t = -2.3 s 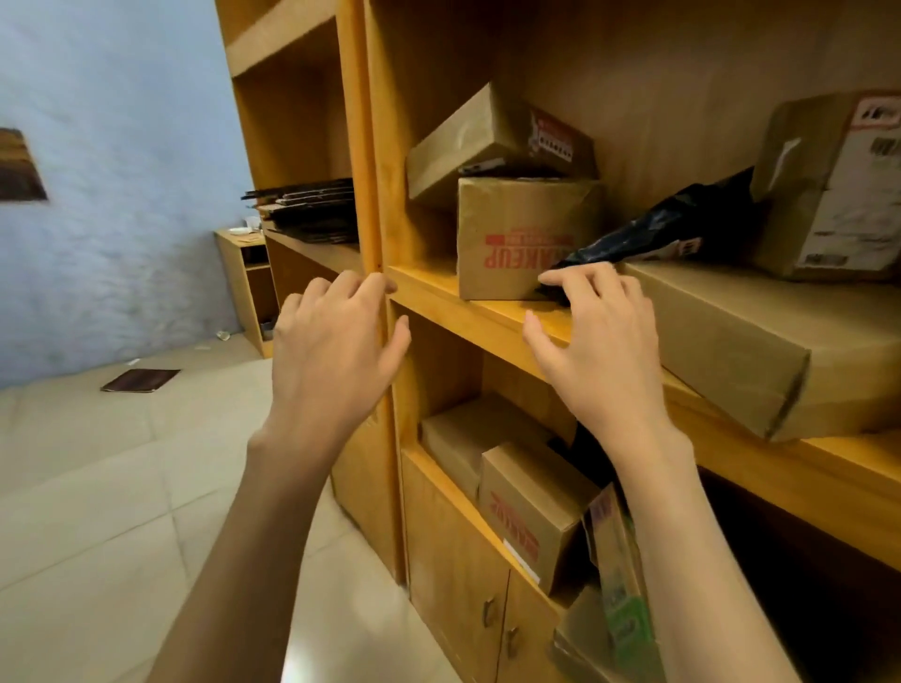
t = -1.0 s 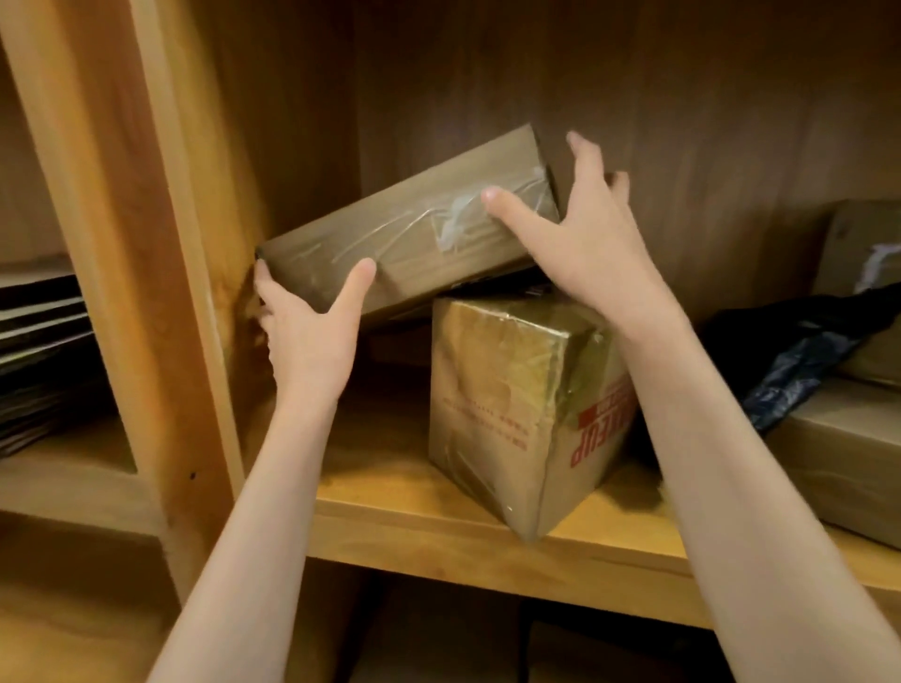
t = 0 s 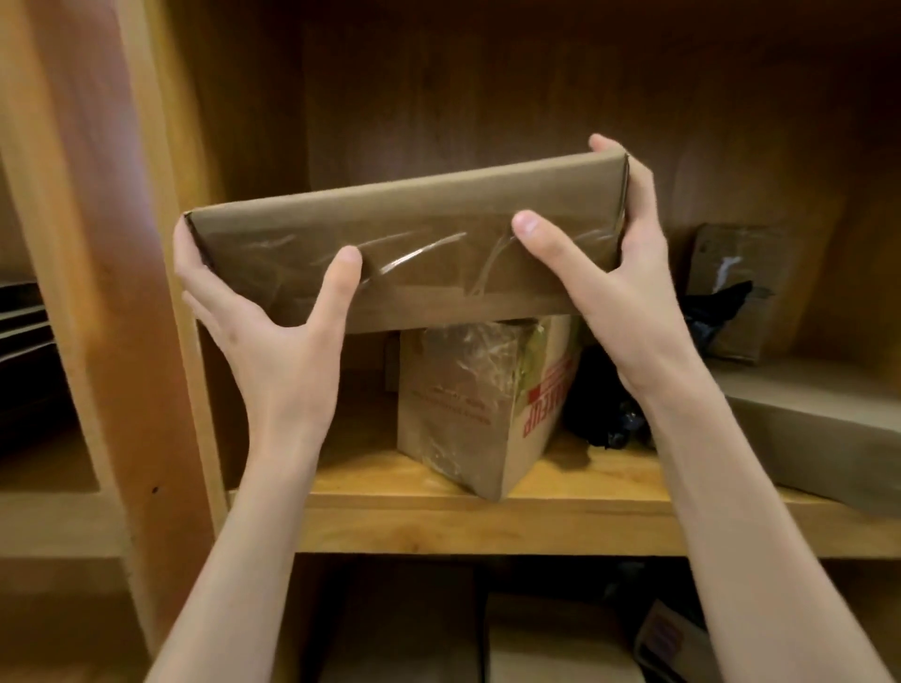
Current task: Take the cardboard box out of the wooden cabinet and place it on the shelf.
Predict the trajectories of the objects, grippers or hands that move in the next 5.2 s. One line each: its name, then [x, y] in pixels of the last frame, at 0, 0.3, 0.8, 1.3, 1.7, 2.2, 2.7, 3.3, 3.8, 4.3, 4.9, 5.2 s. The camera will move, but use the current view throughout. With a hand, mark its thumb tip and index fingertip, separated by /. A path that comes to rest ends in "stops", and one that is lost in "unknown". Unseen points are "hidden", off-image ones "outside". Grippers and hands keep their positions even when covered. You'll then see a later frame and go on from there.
flat square cardboard box with white labels: [408, 246] [466, 282] [900, 406] outside outside outside outside outside outside hidden hidden hidden
left hand: [346, 250]/[189, 213] [378, 301]/[178, 245] unknown
right hand: [522, 217]/[592, 131] [649, 286]/[756, 164] unknown

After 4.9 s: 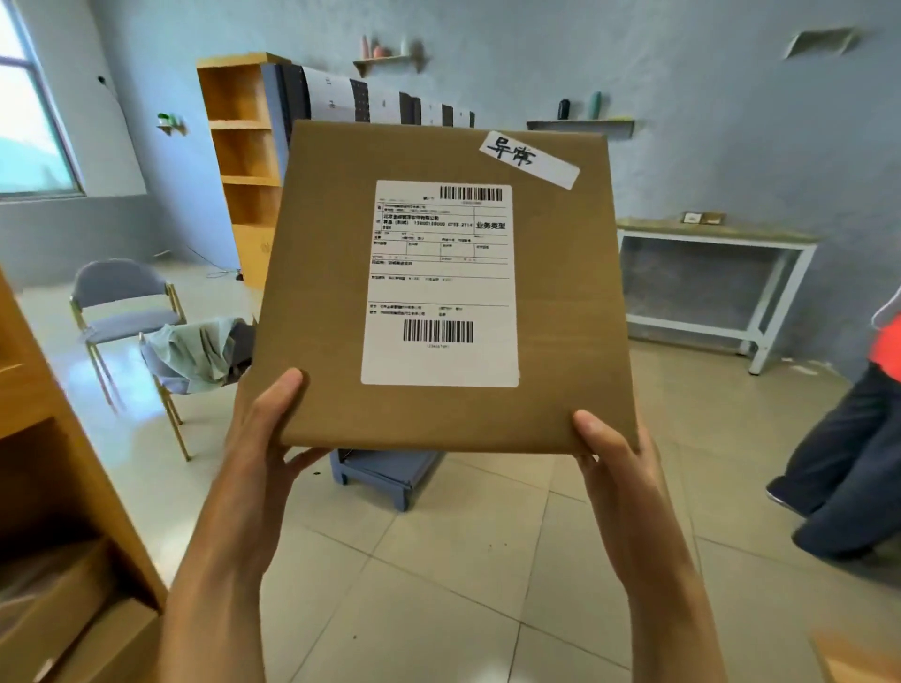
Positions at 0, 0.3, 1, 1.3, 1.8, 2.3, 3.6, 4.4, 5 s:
flat square cardboard box with white labels: [445, 289] [467, 272] [493, 224] [506, 202] [502, 197] [495, 182] [454, 183] [441, 189] [437, 191]
left hand: [296, 378]/[291, 338] [380, 319]/[372, 299] [450, 242]/[443, 242] [470, 221]/[463, 217] [475, 214]/[467, 207] [479, 197]/[469, 192] [453, 187]/[437, 190] [431, 191]/[424, 195] [428, 190]/[418, 195]
right hand: [566, 422]/[580, 354] [533, 352]/[553, 320] [531, 266]/[543, 256] [539, 237]/[548, 230] [531, 226]/[535, 220] [521, 201]/[521, 201] [469, 186]/[458, 187] [455, 184]/[444, 186] [448, 185]/[441, 189]

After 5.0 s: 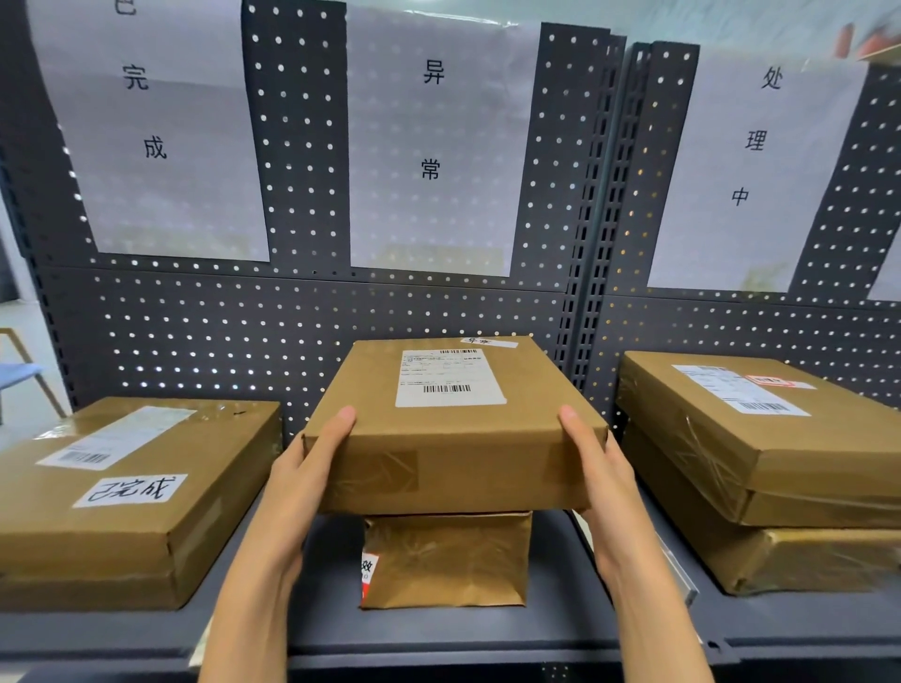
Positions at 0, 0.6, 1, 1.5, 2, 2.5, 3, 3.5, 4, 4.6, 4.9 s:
left hand: [349, 406]/[343, 407] [343, 429]/[297, 376] [179, 665]/[142, 606] outside unknown
right hand: [561, 408]/[566, 398] [554, 429]/[588, 388] [437, 582]/[460, 515] outside unknown

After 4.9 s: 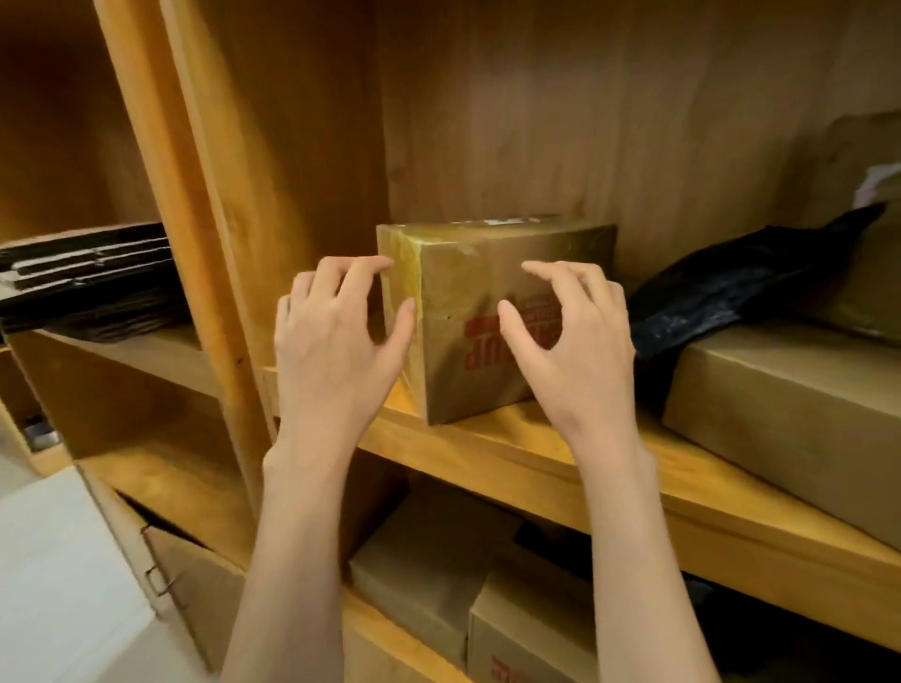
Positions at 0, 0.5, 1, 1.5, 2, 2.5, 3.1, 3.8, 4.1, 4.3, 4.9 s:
taped cardboard box with red MAKEUP print and red-bordered sticker: [490, 313] [490, 313] [481, 314] [427, 308] [301, 338] [255, 357] [364, 448] [390, 418] [360, 401] [362, 374] [412, 244]
left hand: [409, 293]/[383, 264] [393, 223]/[370, 200] [394, 206]/[406, 233] [310, 221]/[327, 213] [91, 313]/[154, 251] [17, 348]/[100, 296] [23, 351]/[165, 304] [186, 401]/[253, 413] [76, 356]/[163, 349] [87, 299]/[191, 297] [154, 428]/[306, 320]
right hand: [504, 300]/[524, 262] [516, 236]/[582, 195] [546, 222]/[623, 213] [482, 231]/[590, 197] [255, 329]/[471, 253] [213, 389]/[380, 329] [550, 518]/[555, 476] [515, 472]/[548, 450] [479, 437]/[456, 399] [486, 445]/[465, 393] [210, 493]/[643, 469]

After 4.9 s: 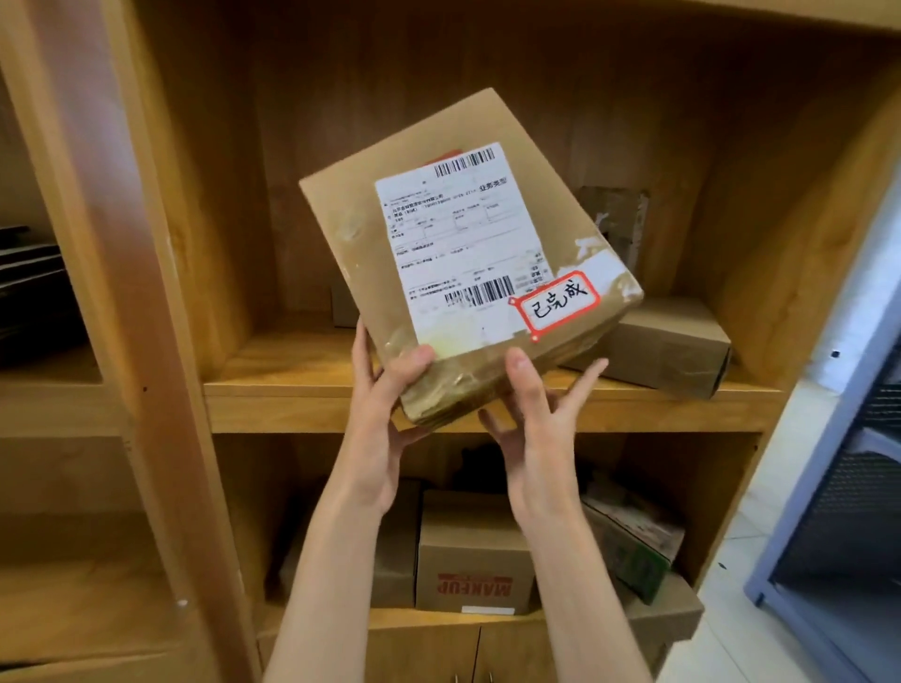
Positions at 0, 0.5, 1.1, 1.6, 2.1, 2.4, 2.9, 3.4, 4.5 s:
taped cardboard box with red MAKEUP print and red-bordered sticker: [469, 256] [557, 292] [879, 340] outside outside outside outside outside outside
left hand: [436, 356]/[396, 308] [469, 373]/[446, 317] [777, 408]/[717, 337] outside outside outside outside outside outside
right hand: [504, 365]/[597, 343] [603, 413]/[636, 364] outside outside outside outside outside outside outside

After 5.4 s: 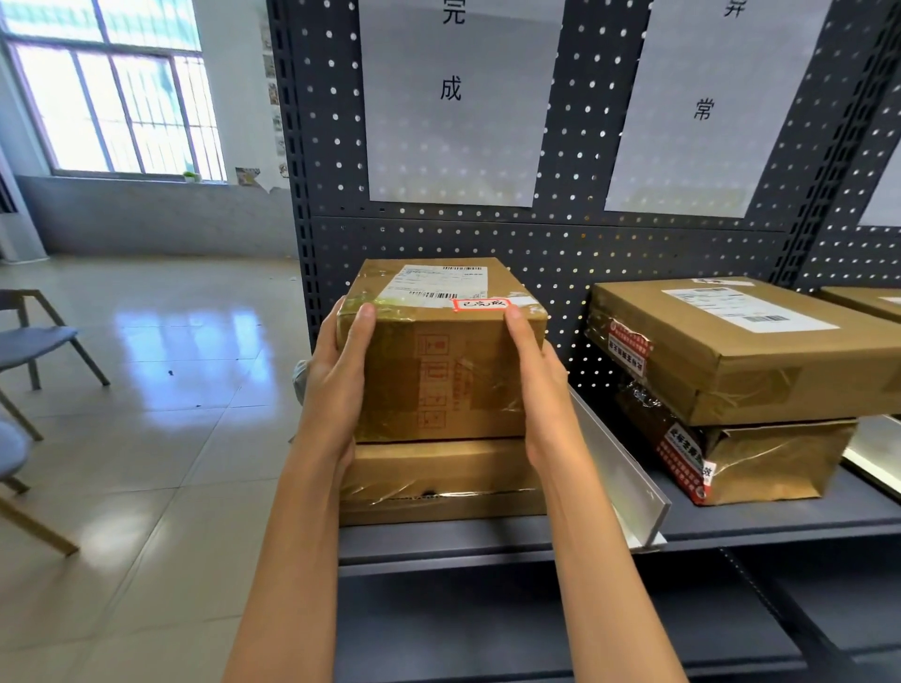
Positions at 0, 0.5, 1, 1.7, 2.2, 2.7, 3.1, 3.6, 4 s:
left hand: [363, 303]/[360, 287] [376, 309]/[350, 296] [318, 502]/[288, 460] unknown
right hand: [508, 311]/[504, 318] [509, 322]/[527, 321] [532, 473]/[546, 434] outside unknown

